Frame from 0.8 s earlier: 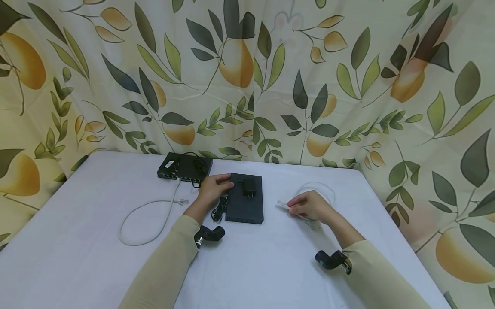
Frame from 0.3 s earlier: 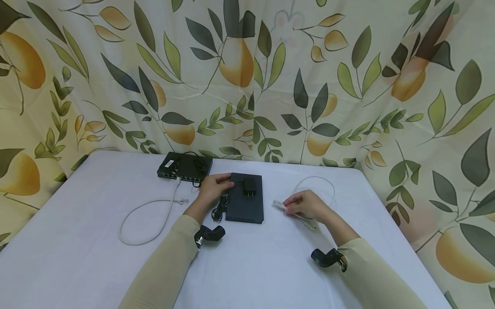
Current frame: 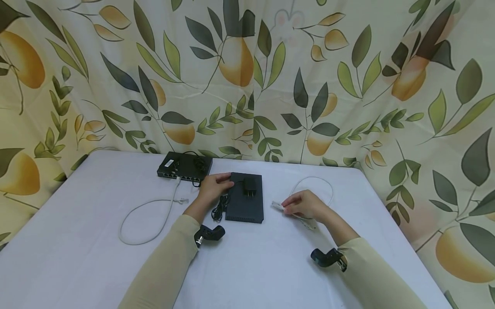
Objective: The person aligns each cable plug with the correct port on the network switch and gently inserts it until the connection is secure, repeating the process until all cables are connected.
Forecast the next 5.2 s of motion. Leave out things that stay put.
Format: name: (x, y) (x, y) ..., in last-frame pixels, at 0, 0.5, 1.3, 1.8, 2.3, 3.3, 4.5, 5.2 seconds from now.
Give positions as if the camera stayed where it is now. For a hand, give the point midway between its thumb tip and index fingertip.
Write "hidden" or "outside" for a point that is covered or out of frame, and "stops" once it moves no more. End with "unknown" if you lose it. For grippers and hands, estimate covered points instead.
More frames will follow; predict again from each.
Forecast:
white Ethernet cable: (317, 178) (311, 175) (303, 172) (298, 171) (297, 169) (292, 166) stops
right hand: (292, 209) (288, 210) (284, 210) (282, 211) (281, 210) (277, 209) stops

